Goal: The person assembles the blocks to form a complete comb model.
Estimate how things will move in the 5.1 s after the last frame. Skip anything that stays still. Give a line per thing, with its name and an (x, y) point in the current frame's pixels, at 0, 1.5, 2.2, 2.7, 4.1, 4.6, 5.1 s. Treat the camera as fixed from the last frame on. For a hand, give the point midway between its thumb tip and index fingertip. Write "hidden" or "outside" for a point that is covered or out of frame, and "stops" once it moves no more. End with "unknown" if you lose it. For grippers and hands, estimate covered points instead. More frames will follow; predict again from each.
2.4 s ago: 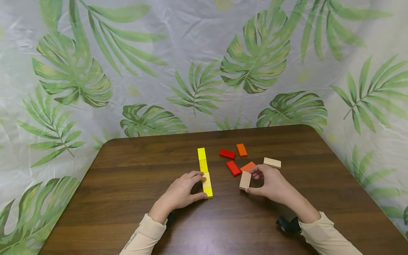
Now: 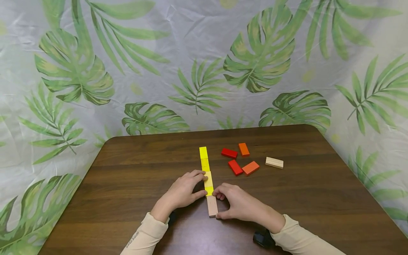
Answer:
right hand: (219, 205) (220, 204) (248, 175) (269, 163) (275, 165) stops

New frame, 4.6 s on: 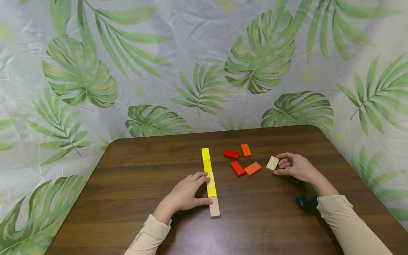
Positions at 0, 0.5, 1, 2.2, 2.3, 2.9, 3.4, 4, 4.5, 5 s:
pale wooden block with striped grain: (272, 164) (272, 164) (271, 167) (235, 201) (232, 205) (220, 226) (218, 229) stops
right hand: (278, 165) (277, 165) (275, 167) (240, 200) (236, 205) (224, 225) (222, 227) stops

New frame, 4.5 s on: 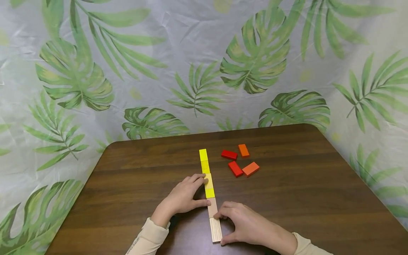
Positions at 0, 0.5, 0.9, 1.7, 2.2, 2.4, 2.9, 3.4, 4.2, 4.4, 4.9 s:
left hand: (214, 190) (214, 191) (213, 191) (213, 188) (210, 174) (208, 169) (209, 165) (210, 165) stops
right hand: (220, 230) (219, 230) (219, 230) (219, 231) (222, 215) (228, 195) (240, 160) (238, 156) stops

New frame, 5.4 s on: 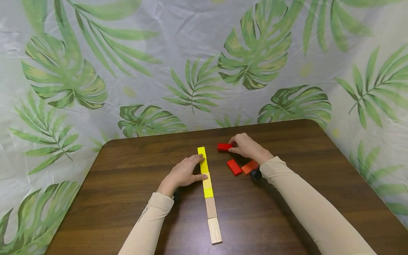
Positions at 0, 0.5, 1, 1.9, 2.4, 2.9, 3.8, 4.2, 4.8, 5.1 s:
red block: (225, 147) (217, 146) (214, 147) stops
right hand: (232, 148) (225, 146) (221, 147) (220, 148) (221, 148) (220, 142) (241, 140) (246, 142) (246, 150) (246, 151)

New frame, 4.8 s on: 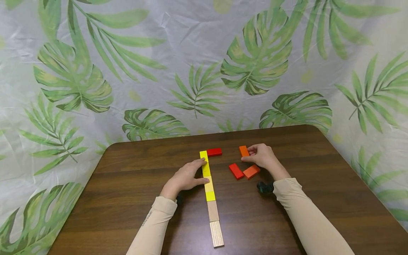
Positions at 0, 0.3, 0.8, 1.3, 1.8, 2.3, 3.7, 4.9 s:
orange block: (244, 152) (244, 152) (244, 152) (245, 151) (245, 151) (246, 151) (247, 149) (232, 154)
right hand: (248, 154) (248, 155) (249, 154) (249, 154) (250, 154) (252, 153) (254, 150) (240, 154)

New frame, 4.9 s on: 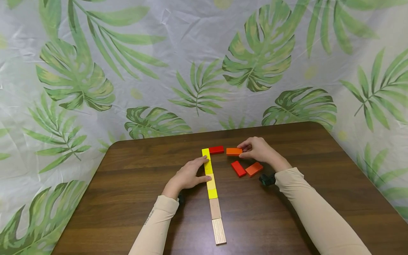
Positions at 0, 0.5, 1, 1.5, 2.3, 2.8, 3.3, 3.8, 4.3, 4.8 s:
orange block: (234, 152) (228, 154) (224, 159) (222, 159) (219, 160) stops
right hand: (242, 152) (236, 154) (232, 157) (230, 158) (227, 159) (226, 160) (226, 160) (228, 158) (232, 159) (238, 162)

